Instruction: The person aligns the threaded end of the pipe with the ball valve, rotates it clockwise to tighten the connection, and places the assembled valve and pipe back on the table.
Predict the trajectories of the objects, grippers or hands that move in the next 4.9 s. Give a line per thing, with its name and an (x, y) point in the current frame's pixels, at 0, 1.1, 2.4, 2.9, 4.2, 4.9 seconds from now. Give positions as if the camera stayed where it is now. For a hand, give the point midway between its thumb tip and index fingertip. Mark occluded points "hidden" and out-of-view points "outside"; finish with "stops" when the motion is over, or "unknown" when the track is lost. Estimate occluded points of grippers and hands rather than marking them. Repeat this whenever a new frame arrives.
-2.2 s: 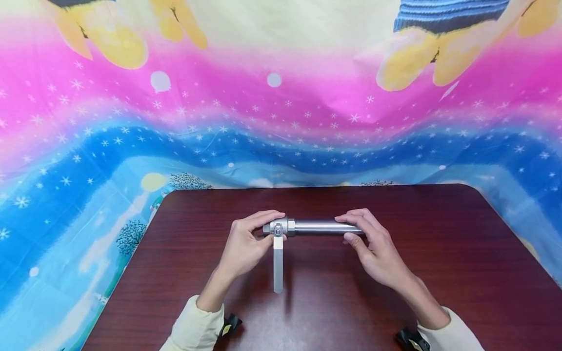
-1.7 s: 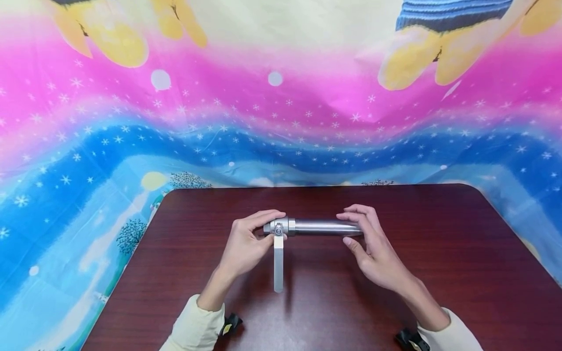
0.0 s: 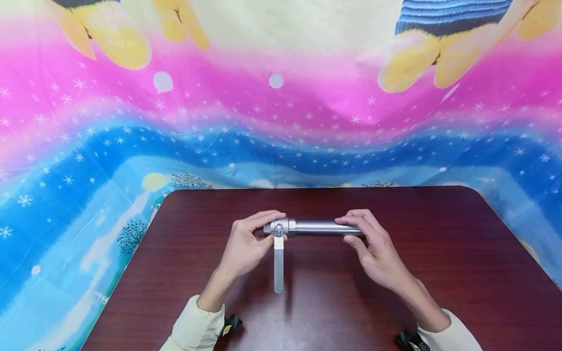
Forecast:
right hand: (344, 230) (343, 232) (344, 231) (343, 230) (337, 235) (330, 235)

